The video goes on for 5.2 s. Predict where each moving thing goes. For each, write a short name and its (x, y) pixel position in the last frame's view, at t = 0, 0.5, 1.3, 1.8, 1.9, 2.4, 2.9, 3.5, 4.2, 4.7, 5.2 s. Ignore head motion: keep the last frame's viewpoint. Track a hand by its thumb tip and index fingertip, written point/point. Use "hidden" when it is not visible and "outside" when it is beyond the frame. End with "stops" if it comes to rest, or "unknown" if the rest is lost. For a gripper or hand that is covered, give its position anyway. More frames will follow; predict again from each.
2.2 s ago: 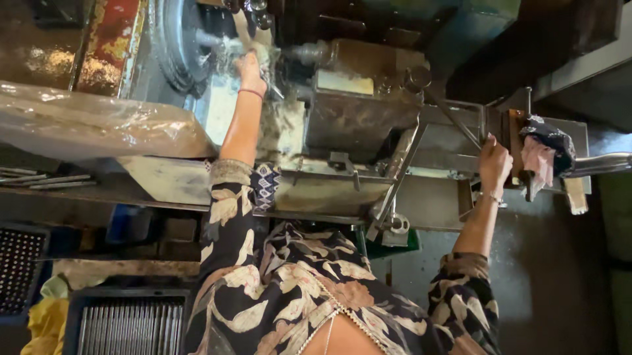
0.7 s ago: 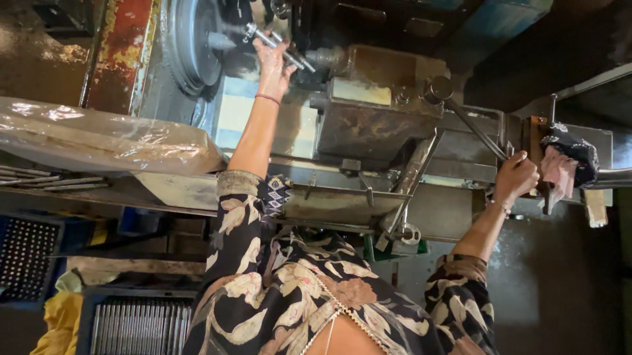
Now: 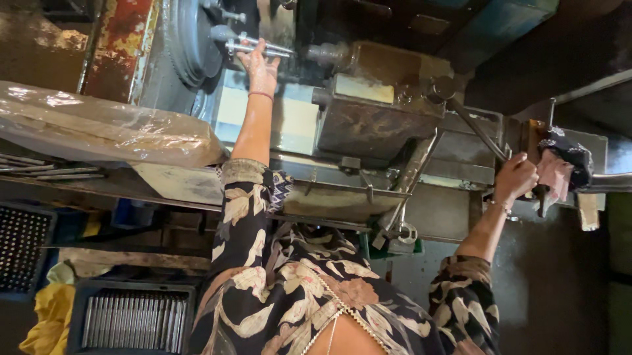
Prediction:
steel rod: (261, 50) (258, 53) (251, 120) (96, 348) outside outside outside outside outside outside outside
ring-shaped metal drive dog clamp: (231, 46) (228, 48) (240, 77) (158, 257) (143, 283) (98, 331) (96, 339) (110, 333) (102, 299) (214, 296) (233, 295)
small metal key wrench: hidden hidden hidden (347, 253) (298, 249) (126, 314) (132, 303) (127, 307) (147, 292) (246, 301) hidden
long metal tailstock lever: (477, 131) (470, 138) (458, 163) stops
left hand: (263, 38)/(245, 36) (258, 37)/(241, 36) (265, 90)/(264, 100) (172, 255)/(153, 267) (156, 281)/(131, 284) (101, 315)/(109, 333) (101, 320)/(108, 339) (112, 314)/(115, 330) (124, 301)/(134, 298) (167, 324)/(171, 319) outside
right hand: (525, 149)/(516, 164) (505, 164)/(499, 171) (412, 241)/(406, 246) (358, 247)/(349, 242) (302, 240)/(297, 242) (131, 302)/(136, 309) (136, 296)/(137, 301) (126, 304)/(124, 310) (127, 296)/(125, 287) (235, 298)/(233, 289) (252, 297)/(250, 289)

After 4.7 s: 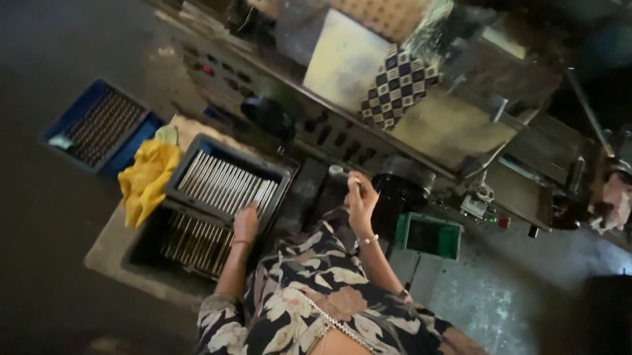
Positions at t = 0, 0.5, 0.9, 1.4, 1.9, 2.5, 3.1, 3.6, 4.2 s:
steel rod: (265, 199) (301, 206) stops
steel rod: hidden hidden hidden (208, 209) (316, 181) (318, 173) (327, 177) (331, 181) (318, 201)
ring-shaped metal drive dog clamp: (337, 172) (345, 181) (344, 183) (324, 182) (324, 158) (321, 167) (331, 173) (334, 176) (328, 176)
small metal key wrench: (359, 187) hidden hidden hidden hidden (344, 176) (351, 186) (355, 196) (355, 193)
left hand: (256, 201)/(257, 200) (238, 240)/(226, 251) (236, 235)/(226, 248) (226, 210)/(215, 210) (326, 169)/(324, 153) (336, 173)/(328, 165) (347, 179)/(339, 172) (351, 185)/(345, 179) (345, 179)/(338, 181)
right hand: (352, 180)/(350, 175) (359, 190)/(357, 185) (358, 191)/(356, 187) (338, 190)/(337, 184) (344, 169)/(343, 161) (356, 170)/(343, 184) (344, 188)/(353, 184) (346, 199)/(359, 199) (355, 205)/(370, 209)

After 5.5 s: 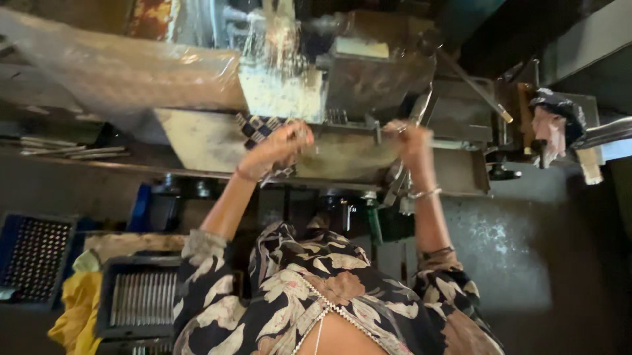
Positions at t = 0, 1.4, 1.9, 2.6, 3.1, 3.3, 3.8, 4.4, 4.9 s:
steel rod: hidden hidden hidden (280, 31) (294, 24) (291, 29) (268, 34) (260, 7) (233, 115)
steel rod: (294, 148) (291, 56) (291, 58) (293, 54) (286, 23) (283, 29) (276, 28) (280, 13) (280, 13)
ring-shaped metal drive dog clamp: (294, 135) hidden hidden hidden (262, 7) (259, 16) (254, 22) (252, 14) (250, 3)
ring-shaped metal drive dog clamp: hidden hidden hidden (256, 22) (271, 12) (266, 18) (243, 31) outside (234, 109)
long metal tailstock lever: (474, 87) (468, 76) (469, 76) (472, 74) (469, 73) (468, 74) (468, 74) stops
left hand: (307, 141)/(306, 143) (271, 22)/(272, 21) (274, 16)/(279, 13) (279, 20)/(270, 18) (288, 13)/(274, 11) (284, 19)/(268, 19) (271, 22)/(251, 24) outside (253, 113)/(254, 109)
right hand: (393, 127)/(389, 126) (508, 85)/(504, 102) (507, 86)/(503, 102) (509, 85)/(507, 100) (512, 85)/(507, 98) (512, 86)/(508, 98) (505, 91)/(502, 103) (475, 161)/(469, 168) (431, 193)/(418, 202)

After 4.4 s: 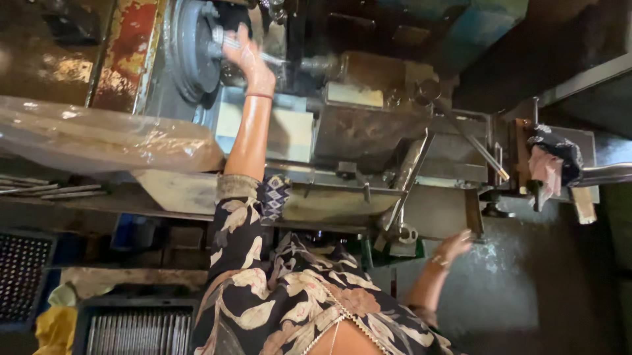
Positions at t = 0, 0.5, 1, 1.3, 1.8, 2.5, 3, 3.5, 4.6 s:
steel rod: (247, 50) (185, 213) outside outside outside outside stops
ring-shaped metal drive dog clamp: (218, 36) (206, 175) (123, 328) outside outside (147, 334) (218, 323) (232, 322) (188, 321)
small metal key wrench: hidden hidden (177, 300) (127, 347) outside (187, 328) (244, 321) (253, 322) (218, 326)
left hand: (241, 26)/(234, 31) (227, 180)/(228, 175) (136, 311)/(142, 313) (110, 342)/(109, 345) outside outside/(177, 350) outside outside (196, 332)/(191, 312)
right hand: (464, 219)/(458, 224) (417, 246)/(404, 254) (185, 298)/(187, 307) (125, 343)/(134, 346) outside/(106, 354) (172, 333)/(173, 320) (235, 324)/(236, 315) (247, 327)/(248, 317) (210, 331)/(209, 321)

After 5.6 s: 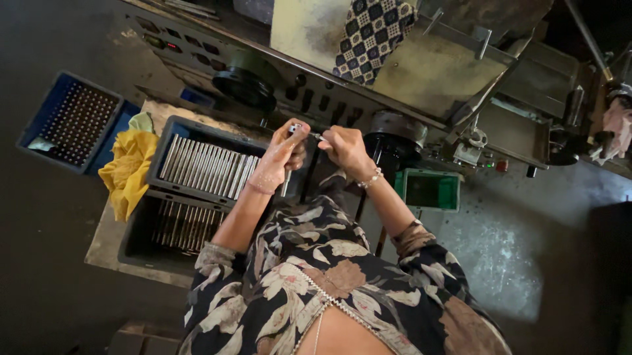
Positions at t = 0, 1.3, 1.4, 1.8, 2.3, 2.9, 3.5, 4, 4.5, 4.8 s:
steel rod: (288, 166) (303, 157) (303, 151) (287, 170) (276, 92) outside outside outside outside outside
ring-shaped metal drive dog clamp: (295, 129) (308, 135) (306, 131) (289, 133) (279, 91) outside outside outside hidden hidden
small metal key wrench: (321, 138) (339, 145) (336, 142) (328, 144) (428, 100) hidden hidden hidden hidden hidden
left hand: (308, 126)/(302, 133) (328, 131)/(319, 134) (328, 131)/(319, 135) (300, 131)/(297, 135) (291, 103)/(277, 94) outside outside outside outside outside
right hand: (319, 140)/(326, 136) (337, 159)/(337, 167) (333, 158)/(332, 165) (322, 151)/(332, 155) (421, 99)/(416, 110) outside outside/(613, 74) (627, 59)/(612, 76) outside/(615, 80) outside/(616, 77)

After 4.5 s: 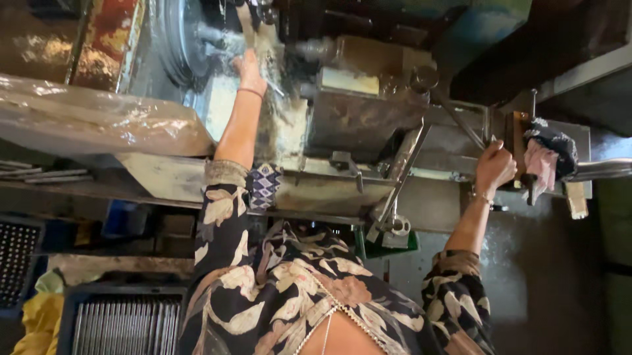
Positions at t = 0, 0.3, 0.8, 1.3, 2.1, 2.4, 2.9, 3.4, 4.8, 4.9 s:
steel rod: hidden hidden hidden (258, 41) (283, 48) (277, 51) (252, 49) (251, 47) (118, 305) (102, 321)
steel rod: (270, 84) (273, 81) (274, 81) (272, 78) (271, 47) (266, 51) (261, 45) (261, 42) hidden hidden
ring-shaped metal drive dog clamp: hidden hidden hidden (231, 35) (257, 34) (251, 38) (223, 44) (222, 45) (119, 302) (102, 317)
long metal tailstock lever: (457, 120) (460, 121) (460, 122) (461, 125) (459, 118) (459, 117) (460, 118) (459, 124) (439, 180) (439, 180)
left hand: (252, 40)/(244, 41) (255, 36)/(252, 33) (258, 36)/(253, 36) (260, 39)/(256, 34) (273, 36)/(257, 30) (268, 38)/(250, 33) (253, 36)/(235, 33) (250, 34)/(235, 32) (129, 285)/(133, 301) (112, 299)/(121, 310)
right hand: (502, 136)/(495, 154) (503, 139)/(495, 151) (503, 139)/(495, 154) (503, 141)/(494, 157) (503, 135)/(497, 152) (506, 136)/(500, 150) (508, 136)/(500, 152) (496, 150)/(495, 161) (156, 291)/(166, 295) (131, 301)/(143, 309)

